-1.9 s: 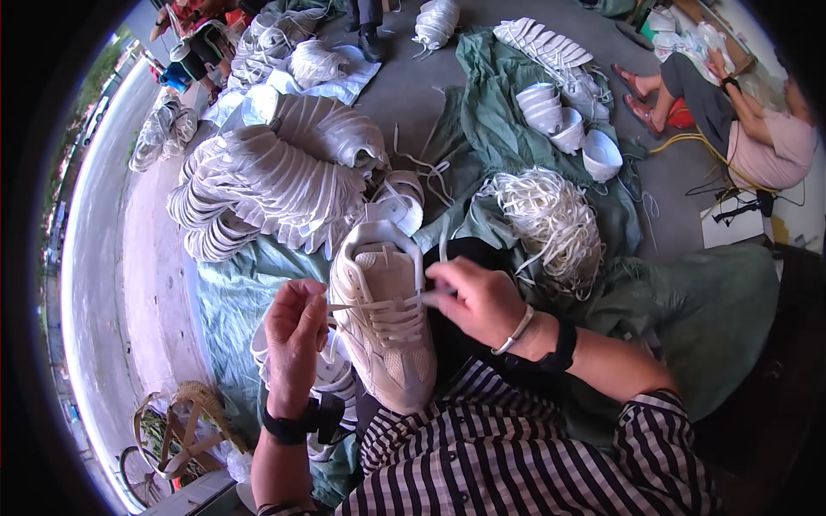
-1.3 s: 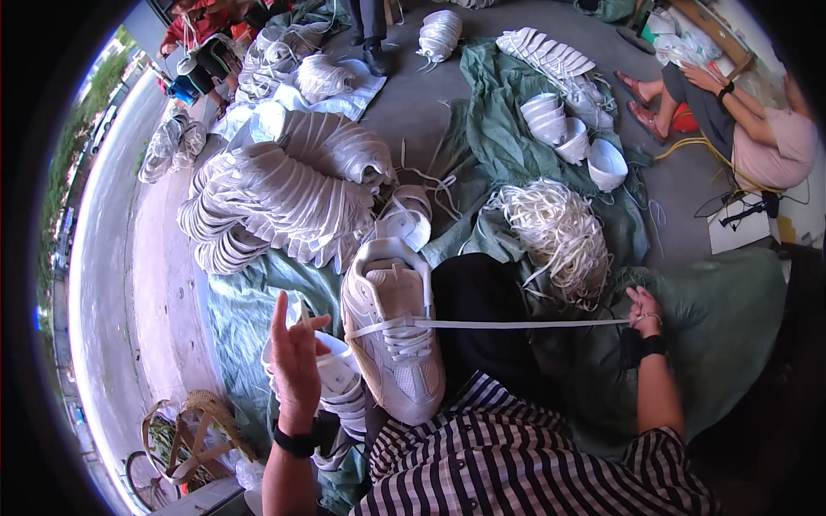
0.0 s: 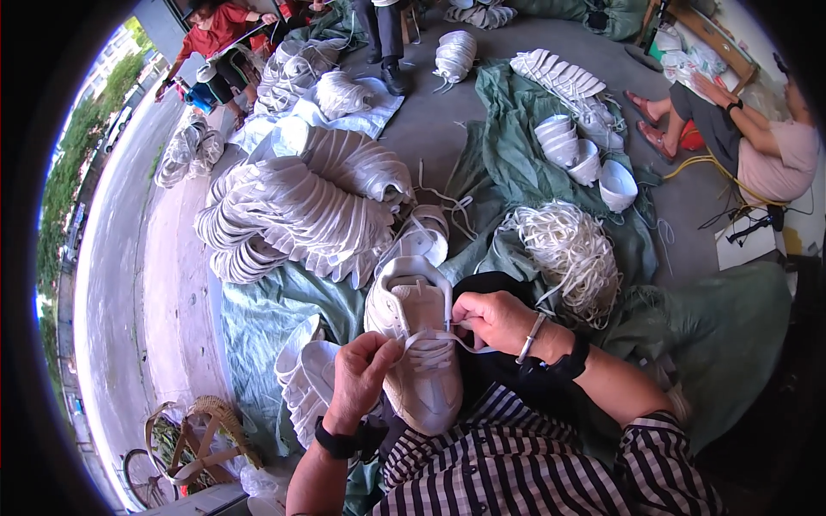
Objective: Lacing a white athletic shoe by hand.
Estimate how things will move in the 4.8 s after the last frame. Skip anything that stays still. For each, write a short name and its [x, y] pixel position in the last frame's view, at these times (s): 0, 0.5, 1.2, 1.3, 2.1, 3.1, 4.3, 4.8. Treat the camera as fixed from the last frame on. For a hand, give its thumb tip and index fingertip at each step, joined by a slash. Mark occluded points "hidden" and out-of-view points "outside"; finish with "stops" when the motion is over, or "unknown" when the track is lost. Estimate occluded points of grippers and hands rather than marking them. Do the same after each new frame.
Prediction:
white athletic shoe upper: [416, 351] [414, 331] [413, 340] [413, 341] [410, 353] [422, 356] [414, 351] [411, 348]
white flat shoelace: [427, 341] [417, 320] hidden hidden hidden hidden [498, 279] [558, 301]
left hand: [393, 343]/[396, 352] [395, 343]/[395, 326] [386, 349]/[406, 330] [395, 344]/[411, 329] [435, 352]/[436, 336] [384, 335]/[387, 320] [390, 352]/[391, 346] [396, 294]/[409, 306]
right hand: [462, 322]/[458, 319] [456, 327]/[444, 316] [413, 295]/[413, 295] [427, 271]/[426, 274] [419, 239]/[422, 238] [409, 319]/[409, 315] [706, 154]/[710, 154] unknown

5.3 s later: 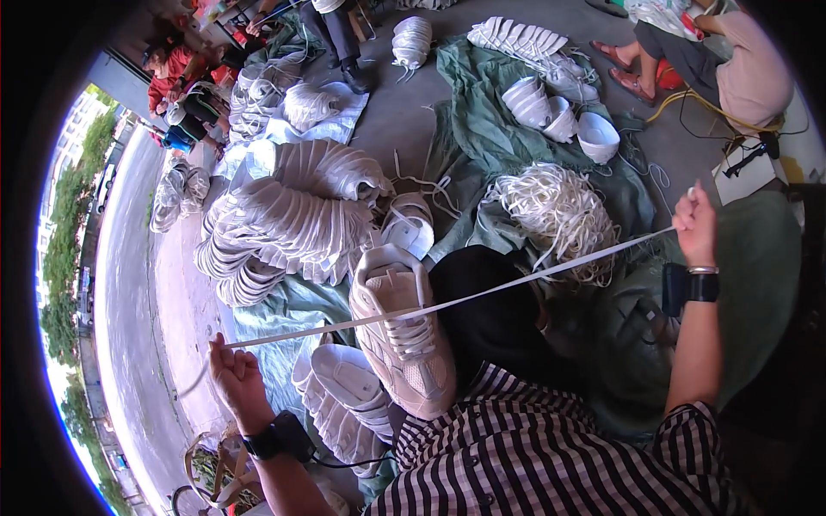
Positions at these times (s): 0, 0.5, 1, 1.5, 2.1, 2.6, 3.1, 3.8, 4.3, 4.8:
white flat shoelace: [419, 313] [399, 319] [410, 321] [404, 324] [407, 323] [399, 328] [401, 339] [398, 309] [404, 313] [408, 317]
left hand: [209, 342]/[215, 332] [212, 366]/[218, 357] [362, 330]/[373, 334] [365, 323]/[377, 334] [394, 330]/[394, 302] [370, 281]/[380, 290] [352, 290]/[368, 279] [295, 317]/[315, 312] [223, 344]/[227, 330] [373, 319]/[366, 318]
right hand: [695, 182]/[693, 198] [447, 288]/[447, 285] [440, 292]/[447, 290] [435, 293]/[433, 292] [438, 306]/[434, 298] [387, 270]/[392, 280] [375, 300]/[383, 309] [583, 128]/[574, 133] [432, 257]/[425, 250] [441, 267]/[444, 260]

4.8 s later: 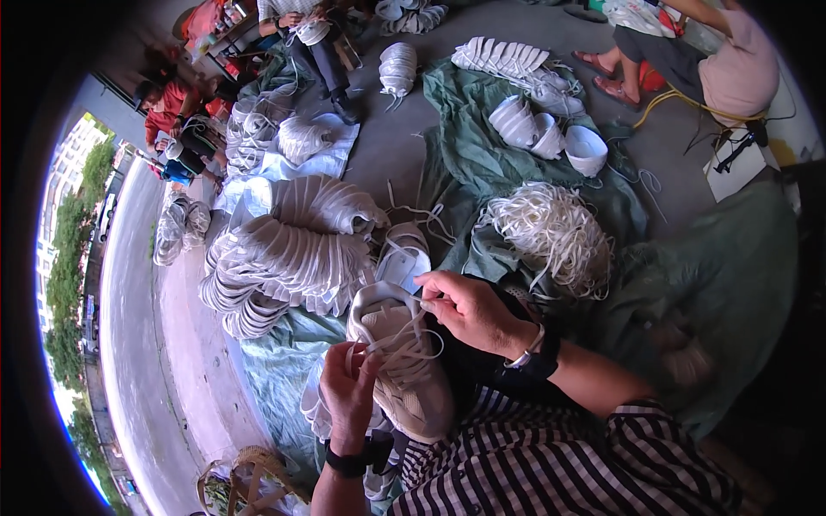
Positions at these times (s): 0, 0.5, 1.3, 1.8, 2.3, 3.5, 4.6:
white athletic shoe upper: [400, 364] [400, 364] [400, 363] [400, 366] [406, 360] [400, 367] [368, 377]
white flat shoelace: [403, 348] [403, 353] [401, 353] [404, 354] [411, 342] [407, 346] [317, 372]
left hand: [371, 352]/[364, 351] [342, 365]/[354, 365] [337, 363]/[328, 342] [356, 357]/[367, 361] [366, 353]/[369, 357] [367, 341]/[375, 349] [306, 333]/[331, 321]
right hand: [430, 300]/[432, 293] [432, 314]/[432, 312] [425, 319]/[426, 316] [427, 319]/[420, 314] [390, 192]/[402, 195] [430, 271]/[432, 269] [396, 320]/[377, 301]

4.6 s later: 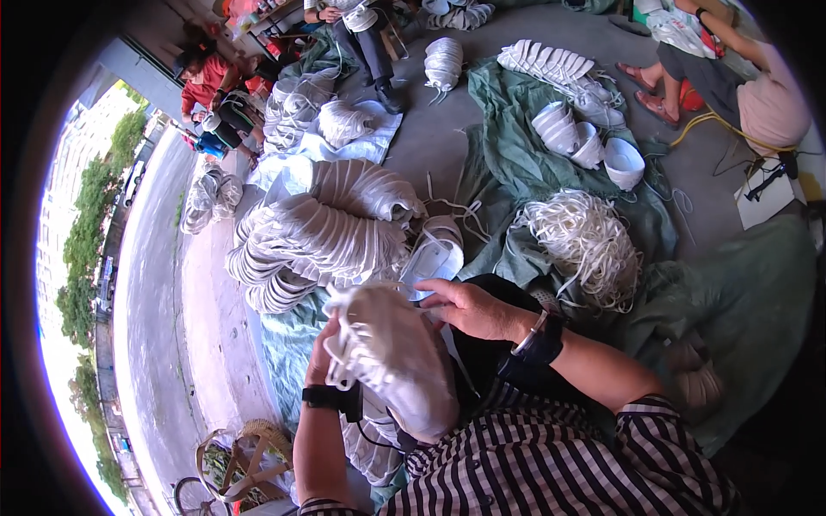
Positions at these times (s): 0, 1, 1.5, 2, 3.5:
white athletic shoe upper: [394, 361] [287, 430] [379, 373] [380, 365] [381, 352]
white unlaced shoe upper: [435, 255] [435, 255] [435, 255] [435, 255] [555, 254]
left hand: [336, 311]/[363, 303] [235, 427]/[278, 393] [418, 396]/[408, 397] [411, 386]/[406, 375] [409, 362]/[403, 348]
right hand: [431, 307]/[414, 287] [329, 426]/[250, 376] [472, 317]/[453, 280] [508, 272]/[509, 261] [580, 252]/[574, 225]

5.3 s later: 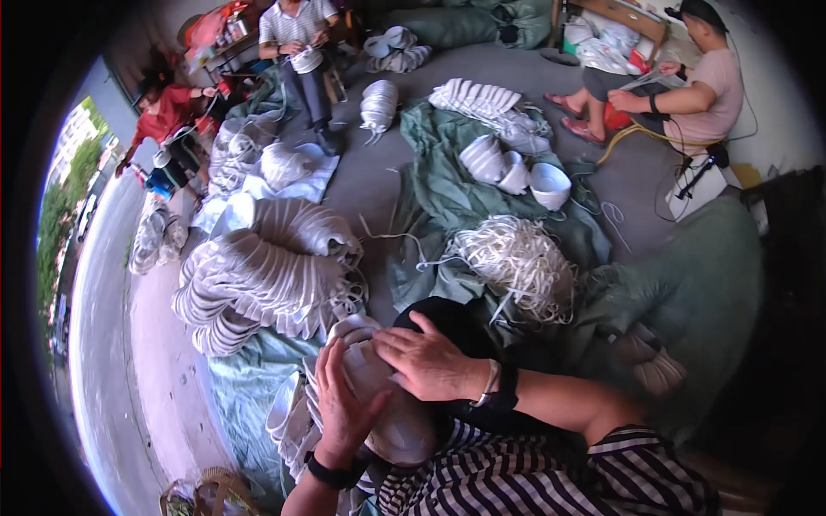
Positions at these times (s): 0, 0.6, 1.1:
white unlaced shoe upper: [381, 390] [365, 382] [356, 388]
loose white shoelace: [419, 255] [430, 268] [428, 274]
left hand: [384, 393]/[338, 344] [390, 427]/[388, 409] [390, 440]/[383, 415]
right hand: [396, 376]/[378, 344] [466, 269]/[465, 259] [462, 275]/[465, 269]

